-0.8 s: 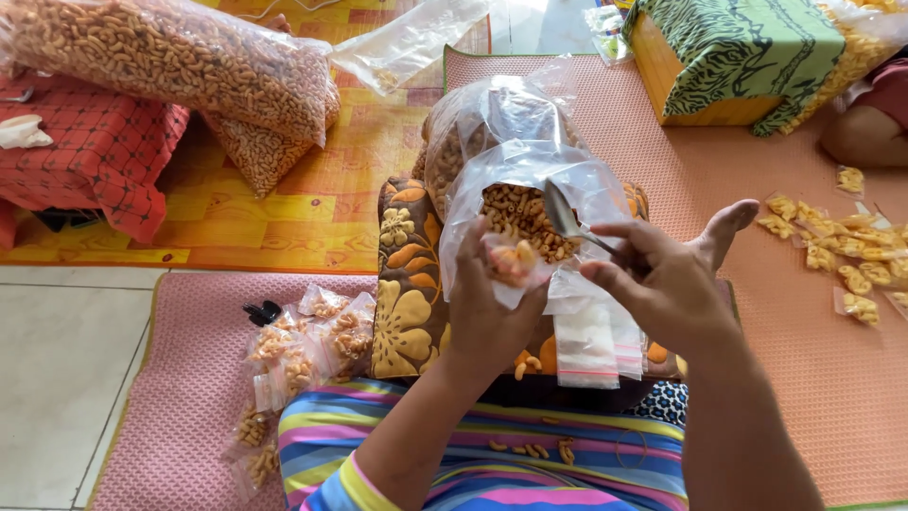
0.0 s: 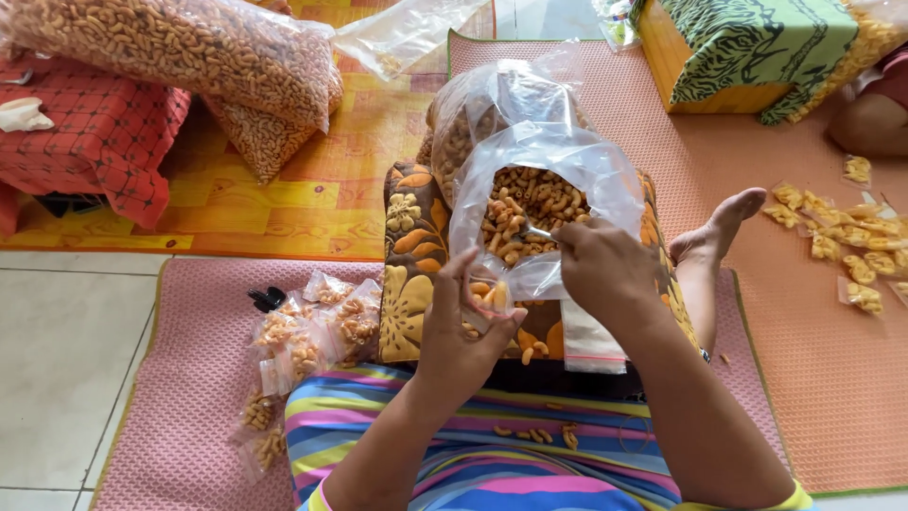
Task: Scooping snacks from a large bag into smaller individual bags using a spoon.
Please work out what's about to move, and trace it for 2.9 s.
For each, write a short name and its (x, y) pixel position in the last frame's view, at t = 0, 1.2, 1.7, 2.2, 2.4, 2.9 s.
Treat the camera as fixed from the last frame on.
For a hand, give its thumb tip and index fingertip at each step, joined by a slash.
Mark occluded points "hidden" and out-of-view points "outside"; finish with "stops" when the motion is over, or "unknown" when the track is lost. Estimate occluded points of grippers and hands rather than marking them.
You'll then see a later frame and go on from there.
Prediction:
metal spoon: (541, 233) hidden (553, 214) (573, 204) (574, 210) (553, 247)
small clear plastic snack bag: (487, 291) hidden (533, 234) (533, 234) (533, 239) (533, 249)
left hand: (523, 315)/(474, 251) (563, 253)/(541, 183) (555, 242)/(516, 180) (553, 246)/(508, 181) (549, 246)/(507, 181) (553, 249)/(516, 179)
right hand: (564, 246)/(555, 243) (590, 219)/(608, 227) (606, 225)/(602, 220) (642, 205)/(630, 214) (640, 212)/(628, 210) (557, 259)/(553, 241)

